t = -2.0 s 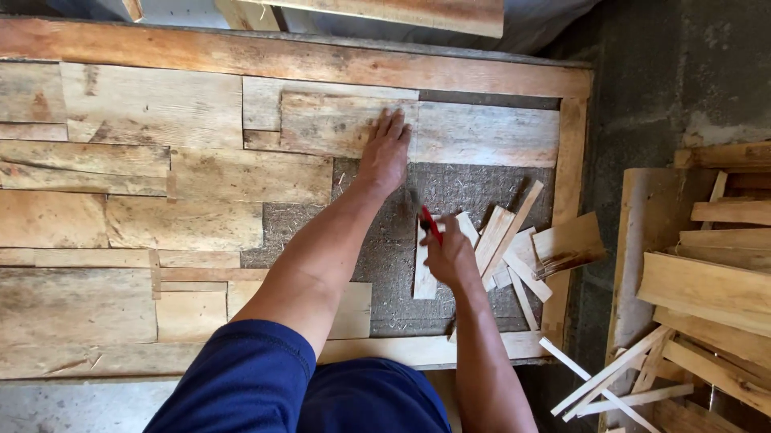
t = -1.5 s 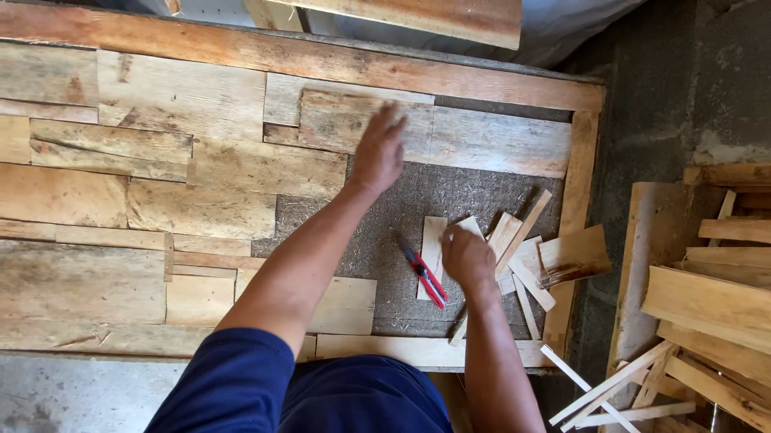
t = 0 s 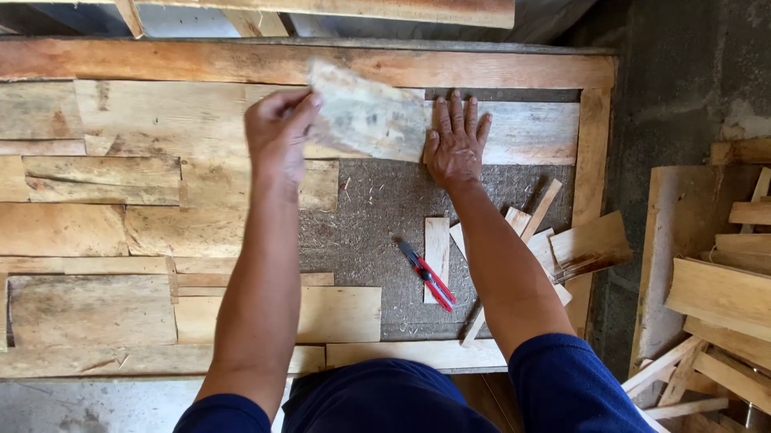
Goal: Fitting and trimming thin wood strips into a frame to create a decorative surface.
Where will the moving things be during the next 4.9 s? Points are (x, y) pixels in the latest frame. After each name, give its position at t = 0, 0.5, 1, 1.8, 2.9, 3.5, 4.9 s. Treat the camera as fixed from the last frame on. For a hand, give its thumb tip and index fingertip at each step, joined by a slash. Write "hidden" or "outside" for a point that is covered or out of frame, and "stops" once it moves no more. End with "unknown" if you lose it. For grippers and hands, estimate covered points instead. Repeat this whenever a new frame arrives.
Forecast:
brown-stained wood veneer piece: (369, 114) (356, 193) (355, 253) (376, 261) stops
left hand: (318, 104)/(311, 99) (262, 174)/(266, 175) (286, 237)/(272, 233) (439, 145)/(435, 123) (429, 132)/(424, 119) (429, 130)/(422, 120) (433, 129)/(428, 114)
right hand: (435, 133)/(442, 98) (432, 135)/(443, 98) (441, 134)/(453, 104) (538, 171)/(585, 138) (544, 167)/(579, 139) (548, 163)/(579, 137) (552, 149)/(574, 123)

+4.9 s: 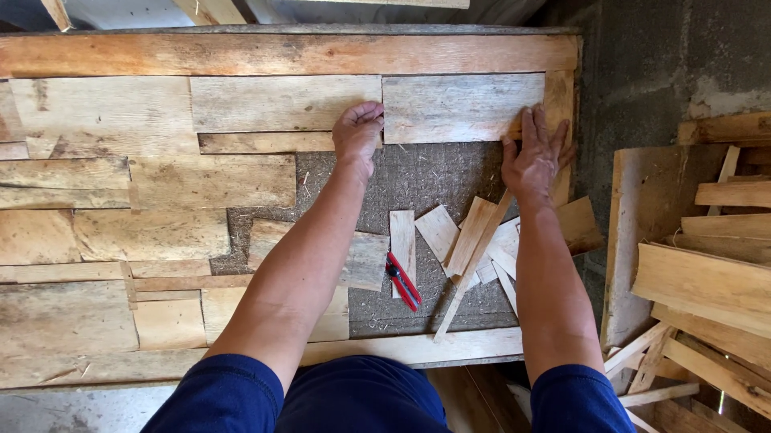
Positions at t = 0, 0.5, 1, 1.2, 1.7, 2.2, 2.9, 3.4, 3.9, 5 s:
left hand: (383, 120)/(376, 104) (379, 120)/(370, 104) (387, 137)/(383, 98) (396, 137)/(381, 91) (401, 147)/(386, 91) (398, 145)/(386, 90) (394, 145)/(383, 92) (391, 145)/(384, 93) (389, 131)/(377, 97) (240, 128)/(205, 107)
right hand: (505, 136)/(527, 108) (499, 137)/(528, 110) (501, 136)/(530, 108) (501, 138)/(530, 110) (502, 135)/(533, 105) (493, 140)/(531, 87) (490, 138)/(524, 91) (489, 138)/(523, 92) (390, 124)/(387, 79) (376, 121)/(374, 84)

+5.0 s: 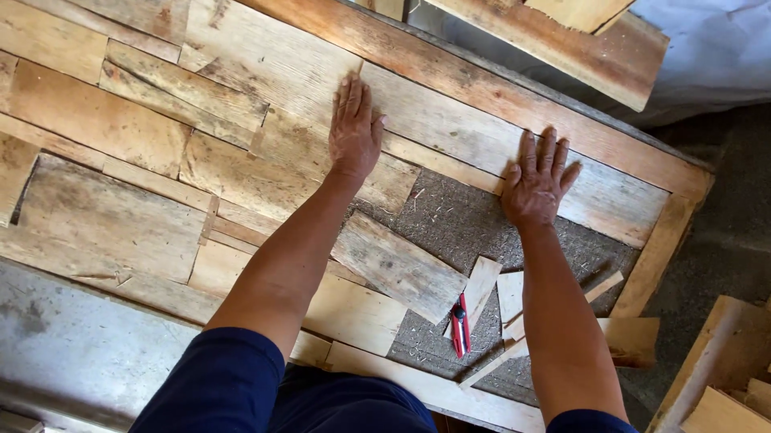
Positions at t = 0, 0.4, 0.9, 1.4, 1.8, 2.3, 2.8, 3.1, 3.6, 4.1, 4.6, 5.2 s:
left hand: (383, 113)/(363, 79) (379, 114)/(367, 81) (380, 113)/(367, 79) (384, 110)/(373, 72) (385, 113)/(372, 76) (383, 114)/(369, 76) (334, 90)/(363, 69) (350, 89)/(362, 69) (358, 93)/(364, 77) (355, 85)/(361, 85) (347, 86)/(354, 63) (354, 89)/(346, 53)
right hand: (515, 166)/(528, 132) (516, 166)/(529, 132) (512, 163)/(530, 131) (516, 163)/(533, 131) (520, 162)/(535, 131) (516, 164)/(529, 130) (517, 163)/(527, 128) (518, 162)/(530, 128) (520, 158)/(532, 126) (516, 157)/(532, 129) (531, 166)/(554, 142) (532, 183)/(557, 160)

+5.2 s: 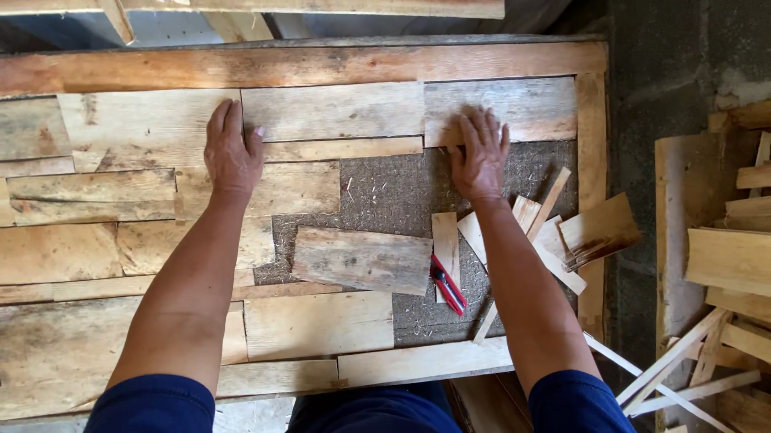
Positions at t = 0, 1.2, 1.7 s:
right hand: (454, 141)/(465, 111) (425, 137)/(433, 109) (421, 135)/(429, 105)

